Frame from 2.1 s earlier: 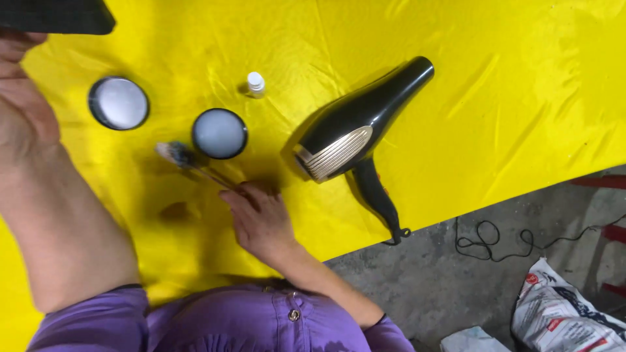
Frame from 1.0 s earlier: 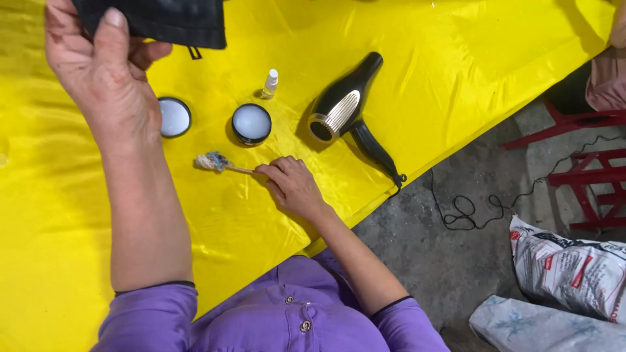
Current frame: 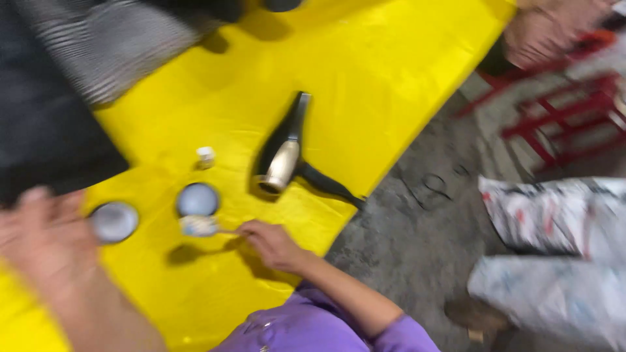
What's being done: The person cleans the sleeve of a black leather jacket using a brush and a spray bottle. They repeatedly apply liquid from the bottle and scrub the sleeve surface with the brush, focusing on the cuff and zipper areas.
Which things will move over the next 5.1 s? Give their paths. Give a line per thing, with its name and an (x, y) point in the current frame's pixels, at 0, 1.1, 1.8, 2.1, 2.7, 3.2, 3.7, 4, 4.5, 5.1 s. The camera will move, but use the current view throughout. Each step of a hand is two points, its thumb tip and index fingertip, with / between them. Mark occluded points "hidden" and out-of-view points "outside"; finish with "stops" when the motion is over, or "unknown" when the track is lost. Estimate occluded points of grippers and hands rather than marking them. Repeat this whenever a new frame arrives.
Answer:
wooden-handled brush with blue and white cloth head: (211, 229) (209, 205) (197, 206) (196, 208) (63, 101) (27, 61) outside outside outside outside
black leather jacket: (44, 122) (67, 157) (68, 128) (54, 117) outside outside outside outside outside outside
left hand: (40, 189)/(27, 188) (30, 180)/outside outside/(49, 179) (28, 195)/(32, 183) (31, 187)/(8, 168) (18, 188)/outside (14, 188)/outside (7, 185)/(5, 167) (17, 186)/outside outside
right hand: (249, 237)/(238, 232) (246, 224)/(234, 214) (247, 226)/(227, 211) (250, 227)/(227, 211) (161, 113)/(116, 104) (129, 58)/(89, 61) outside outside (50, 105)/outside (62, 3)/outside

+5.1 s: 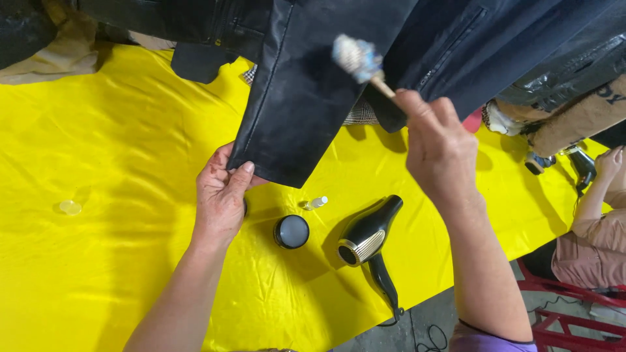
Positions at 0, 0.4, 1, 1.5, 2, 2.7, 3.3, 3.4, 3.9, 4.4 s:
wooden-handled brush with blue and white cloth head: (368, 70) (402, 60) (359, 128) (325, 192) (316, 204) (302, 177) (321, 92) (289, 130) (289, 137) (286, 124)
black leather jacket: (313, 73) (314, 71) (308, 74) (308, 82) (309, 95) (312, 100) (332, 90) (330, 88) (332, 77) (338, 66)
left hand: (249, 163)/(248, 141) (248, 162)/(247, 141) (242, 160)/(240, 139) (241, 162)/(238, 140) (243, 162)/(240, 141) (256, 174)/(254, 153) (270, 176)/(269, 153) (270, 177)/(267, 154) (270, 172)/(268, 153) (268, 172)/(267, 148)
right hand: (409, 119)/(386, 99) (433, 113)/(418, 89) (399, 160)/(378, 146) (377, 205)/(351, 193) (366, 222)/(345, 209) (354, 194)/(332, 181) (370, 142)/(348, 124) (355, 151)/(334, 138) (355, 148)/(332, 141) (370, 109)/(343, 108)

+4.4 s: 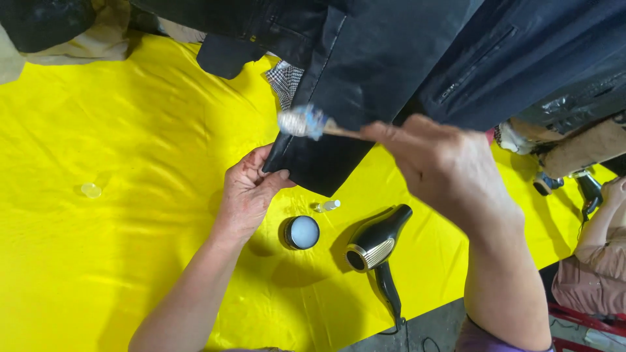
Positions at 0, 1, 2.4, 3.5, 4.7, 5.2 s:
wooden-handled brush with blue and white cloth head: (317, 125) (317, 203) (361, 151) (348, 130) (412, 174) (385, 154)
black leather jacket: (370, 72) (362, 86) (329, 80) (376, 73) (393, 107) (344, 108)
left hand: (290, 171)/(291, 147) (291, 188)/(291, 168) (298, 189)/(286, 164) (326, 215)/(327, 191) (290, 188)/(299, 163) (267, 191)/(273, 178)
right hand: (403, 118)/(375, 114) (319, 224)/(347, 199) (413, 165)/(393, 155) (422, 166)/(388, 138) (365, 212)/(366, 209) (351, 195)/(342, 185)

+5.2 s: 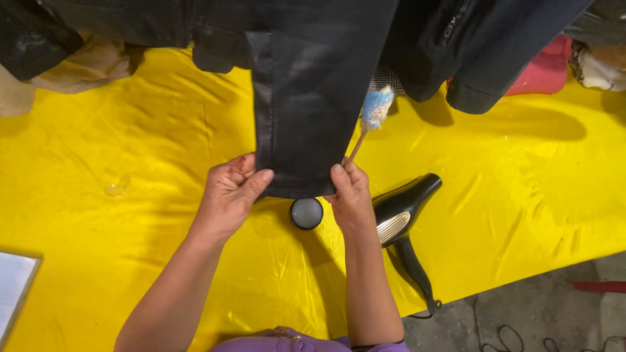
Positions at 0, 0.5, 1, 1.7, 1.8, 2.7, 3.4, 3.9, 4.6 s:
wooden-handled brush with blue and white cloth head: (370, 120) (242, 196) (260, 92) (335, 123) (316, 130) (276, 6) (300, 12) outside (255, 55)
black leather jacket: (315, 78) (216, 64) (256, 41) (297, 48) (295, 50) (271, 46) (295, 33) (301, 4) (295, 17)
left hand: (251, 177)/(257, 163) (220, 156)/(234, 147) (267, 170)/(249, 179) (183, 151)/(245, 133) (250, 156)/(252, 137) (218, 168)/(222, 139) (234, 160)/(244, 131) (235, 164)/(240, 128) (237, 162)/(238, 120)
right hand: (337, 171)/(328, 161) (293, 221)/(274, 206) (321, 142)/(304, 119) (333, 140)/(329, 162) (321, 147)/(323, 157) (354, 65)/(323, 37) (368, 56)/(346, 34) outside (344, 80)/(309, 71)

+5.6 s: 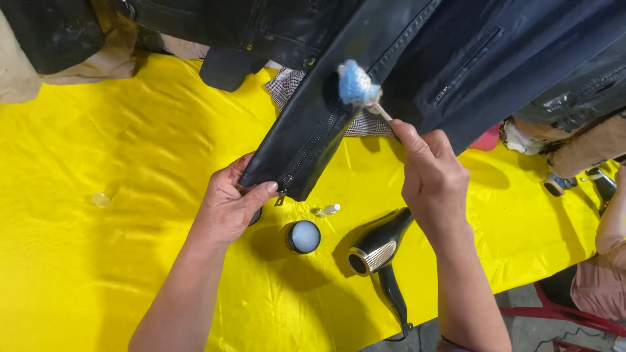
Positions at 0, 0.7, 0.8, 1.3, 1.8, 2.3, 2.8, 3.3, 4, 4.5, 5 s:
wooden-handled brush with blue and white cloth head: (368, 97) (315, 132) (359, 76) (402, 92) (430, 54) (381, 87) (379, 100) (319, 138) (334, 138) (286, 179) (314, 155)
black leather jacket: (333, 88) (343, 80) (337, 92) (332, 91) (327, 73) (297, 73) (291, 75) (293, 69) (289, 79) (294, 79) (295, 79)
left hand: (273, 188)/(274, 158) (270, 190)/(273, 167) (268, 189)/(270, 166) (240, 178)/(248, 166) (263, 169)/(263, 141) (232, 161)/(237, 140) (231, 162)/(238, 139) (241, 162)/(244, 137) (265, 172)/(263, 145) (265, 178)/(268, 150) (260, 180)/(260, 150)
right hand: (406, 151)/(384, 128) (387, 156)/(364, 137) (416, 125)/(398, 102) (366, 139)/(347, 128) (368, 118)/(364, 95) (395, 145)/(393, 125) (388, 156)/(385, 135) (359, 186)/(347, 164) (359, 185)/(348, 162) (347, 197)/(328, 179) (365, 184)/(348, 163)

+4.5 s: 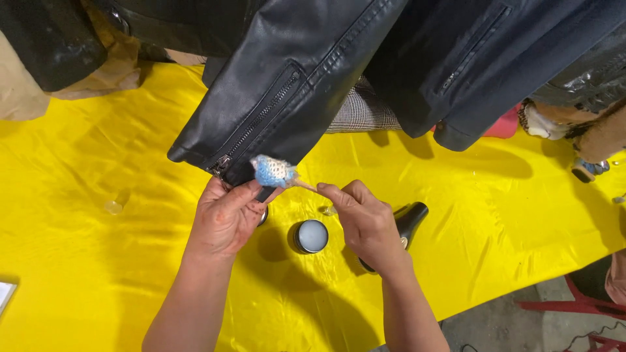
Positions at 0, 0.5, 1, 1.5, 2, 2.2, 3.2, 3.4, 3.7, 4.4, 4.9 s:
wooden-handled brush with blue and white cloth head: (286, 179) (310, 153) (276, 158) (285, 99) (245, 179) (329, 40) (362, 53) (262, 153) (381, 16) (275, 145) (287, 155)
black leather jacket: (284, 78) (286, 78) (304, 70) (324, 53) (312, 68) (316, 65) (264, 51) (267, 46) (277, 50) (272, 53) (280, 67)
left hand: (262, 180)/(262, 152) (258, 182)/(256, 151) (270, 183)/(267, 156) (271, 184)/(282, 168) (278, 189)/(280, 163) (278, 192)/(280, 162) (205, 185)/(219, 149) (207, 185)/(219, 153) (215, 182)/(233, 150) (223, 185)/(237, 157) (243, 184)/(239, 159)
right hand: (348, 195)/(327, 177) (365, 181)/(345, 160) (350, 182)/(319, 167) (368, 134)/(338, 113) (343, 186)/(307, 170) (403, 94)/(375, 68) (367, 122)/(370, 95) (324, 155)/(304, 148) (357, 86)/(361, 57) (311, 153)/(296, 143) (347, 171)/(328, 158)

